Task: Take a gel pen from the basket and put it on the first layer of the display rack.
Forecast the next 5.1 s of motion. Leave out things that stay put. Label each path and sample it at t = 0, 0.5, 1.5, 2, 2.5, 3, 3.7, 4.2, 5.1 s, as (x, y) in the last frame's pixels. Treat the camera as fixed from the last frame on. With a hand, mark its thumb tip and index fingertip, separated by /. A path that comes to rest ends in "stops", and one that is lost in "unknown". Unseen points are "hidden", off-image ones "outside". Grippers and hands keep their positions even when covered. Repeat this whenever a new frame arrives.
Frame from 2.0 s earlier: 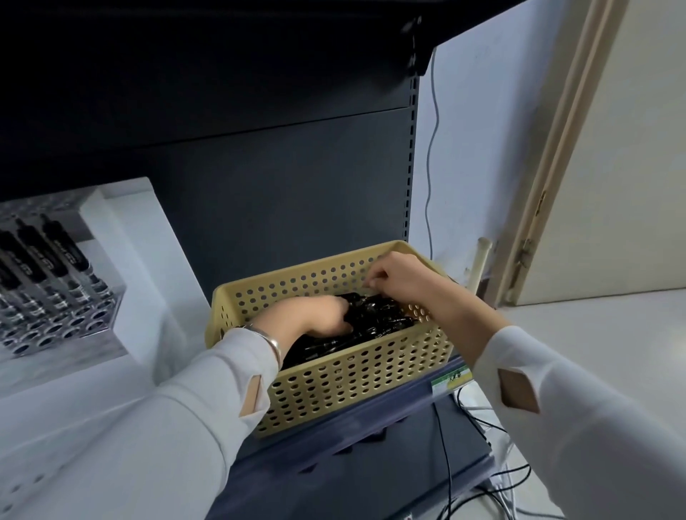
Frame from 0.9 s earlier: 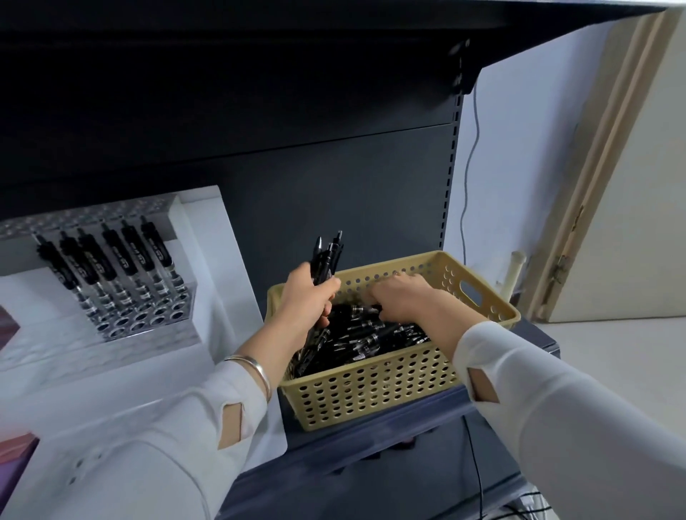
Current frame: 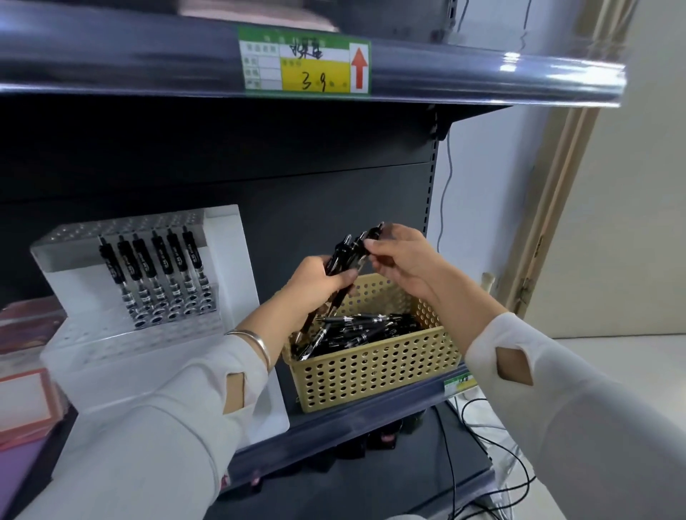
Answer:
bunch of black gel pens: (334, 273) (252, 261) (28, 279) (27, 285) (6, 289) outside outside outside outside
black gel pen: (357, 261) (282, 255) (74, 279) (90, 284) stops
black gel pen: hidden hidden hidden hidden (35, 293) (48, 262) (75, 289) (55, 282) (55, 282)
black gel pen: hidden hidden hidden hidden hidden hidden hidden (29, 317) (15, 274)
left hand: (359, 268)/(354, 266) (272, 260)/(265, 266) (41, 269)/(45, 264) (49, 271)/(46, 278) (31, 267)/(41, 265) outside (14, 291)/(10, 297) (13, 284)/(23, 281) outside
right hand: (362, 244)/(363, 237) (300, 225)/(299, 227) (60, 226)/(68, 227) (79, 239)/(98, 240) (21, 220)/(18, 227) (41, 197)/(42, 202) (62, 243)/(71, 244) (3, 244)/(7, 245) (58, 286)/(57, 289)

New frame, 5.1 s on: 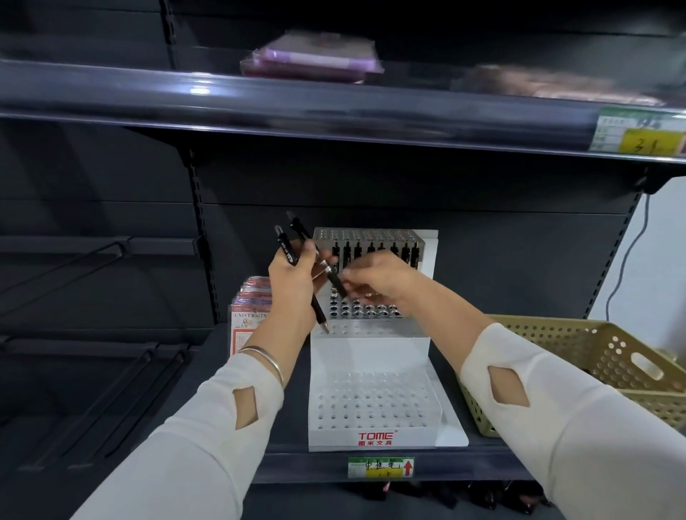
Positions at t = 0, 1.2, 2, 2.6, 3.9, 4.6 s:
black gel pen: (319, 258) (324, 275) (324, 268) stops
black gel pen: hidden (289, 284) (340, 266) (439, 259) (418, 272) (418, 274)
left hand: (311, 241)/(313, 242) (292, 261)/(294, 272) (339, 265)/(342, 265) (396, 267)/(404, 262) (416, 285)/(409, 288) (533, 345)/(531, 339)
right hand: (343, 272)/(337, 274) (322, 238)/(324, 242) (349, 234)/(345, 239) (464, 212)/(455, 218) (413, 249)/(424, 253) (562, 336)/(560, 347)

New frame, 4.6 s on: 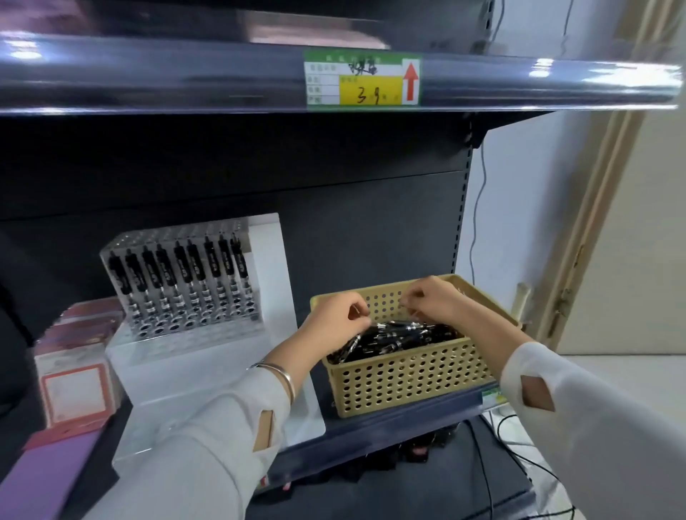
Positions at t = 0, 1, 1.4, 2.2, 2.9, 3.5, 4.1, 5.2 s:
bunch of black gel pens: hidden (417, 323) (411, 294) (394, 273) (357, 271) (323, 257) (180, 251) (171, 261)
black gel pen: hidden hidden hidden hidden (370, 293) (341, 258) (233, 264) (232, 272)
left hand: (371, 317)/(371, 311) (411, 333)/(409, 314) (399, 301)/(400, 287) (410, 290)/(407, 289) (370, 276)/(374, 276) (340, 263)/(335, 269) (196, 259)/(200, 270) (184, 271)/(184, 276)
right hand: (403, 300)/(405, 311) (430, 292)/(425, 304) (442, 266)/(431, 269) (389, 249)/(395, 262) (376, 258)/(374, 262) (353, 227)/(352, 229) (255, 214)/(254, 217) (208, 233)/(226, 237)

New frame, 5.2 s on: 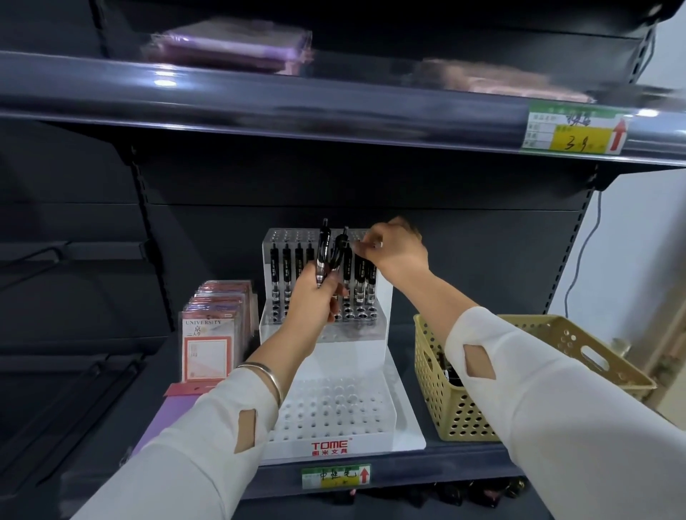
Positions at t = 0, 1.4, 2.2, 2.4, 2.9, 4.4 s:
black gel pen: hidden hidden (328, 267) (331, 265) (339, 265) (349, 277)
left hand: (333, 270)/(336, 276) (329, 271)/(331, 273) (319, 269)/(327, 275) (321, 268)/(332, 271) (302, 268)/(313, 261) (339, 284)/(328, 284)
right hand: (352, 240)/(363, 246) (346, 233)/(344, 233) (350, 232)/(350, 235) (335, 222)/(330, 232) (342, 213)/(341, 221) (354, 241)/(357, 241)

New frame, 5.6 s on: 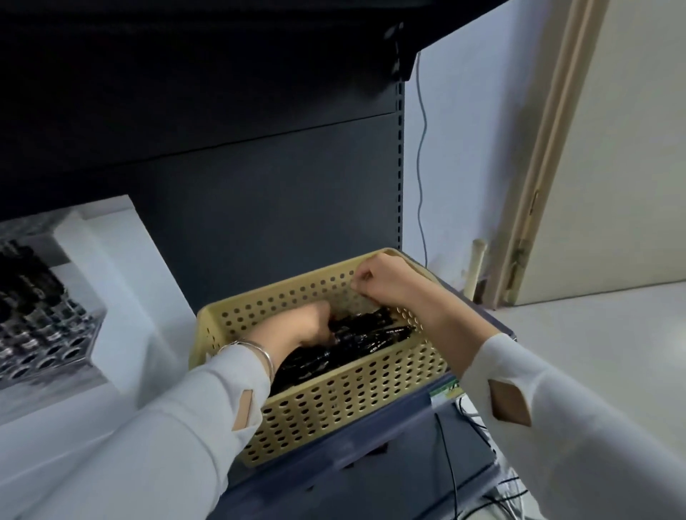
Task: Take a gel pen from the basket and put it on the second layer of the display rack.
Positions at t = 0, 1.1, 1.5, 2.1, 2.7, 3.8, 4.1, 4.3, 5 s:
bunch of black gel pens: hidden (313, 277) (299, 287) (303, 280) (285, 275) (158, 281) (143, 289) (46, 294) outside
pair of black gel pens: hidden hidden hidden (316, 328) (329, 290) (292, 251) (262, 257) (216, 276) outside
left hand: (332, 338)/(329, 322) (338, 283)/(324, 278) (313, 299)/(297, 299) (317, 296)/(302, 291) (296, 288)/(288, 289) (192, 290)/(193, 283) (185, 309)/(173, 297) (101, 295)/(91, 304) outside
right hand: (358, 279)/(359, 290) (323, 260)/(323, 271) (338, 337)/(331, 334) (326, 323)/(322, 326) (342, 273)/(341, 278) (318, 202)/(321, 214) (281, 207)/(288, 217) (239, 223)/(243, 246) outside

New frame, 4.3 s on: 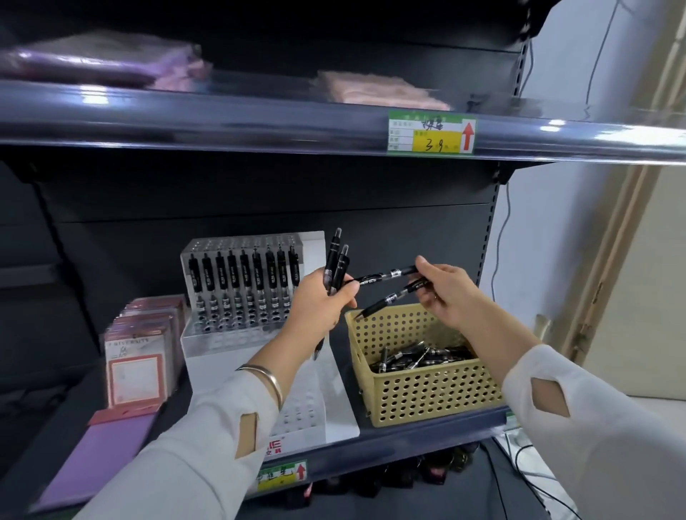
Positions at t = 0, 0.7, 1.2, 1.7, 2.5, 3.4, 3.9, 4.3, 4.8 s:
bunch of black gel pens: (332, 276) (245, 257) (224, 300) (212, 307) (193, 296) (198, 294) (188, 294) (184, 285) (186, 293)
pair of black gel pens: (390, 287) (280, 311) (250, 303) hidden hidden hidden hidden hidden hidden
black gel pen: hidden hidden hidden (184, 299) (198, 279) (202, 290) stops
black gel pen: hidden hidden hidden hidden hidden hidden (211, 288) (236, 272) (228, 280)
left hand: (353, 282)/(354, 284) (274, 261)/(266, 268) (254, 289)/(255, 293) (236, 293)/(233, 293) (213, 288)/(204, 292) (212, 291)/(208, 291) (209, 286)/(206, 289) (199, 284)/(200, 286) (200, 278)/(186, 282)
right hand: (413, 259)/(410, 273) (271, 297)/(274, 298) (246, 277)/(251, 282) (243, 261)/(239, 265) (240, 233)/(243, 237) (224, 228)/(232, 236) (215, 233)/(212, 237) (239, 224)/(236, 227) (221, 235)/(224, 236)

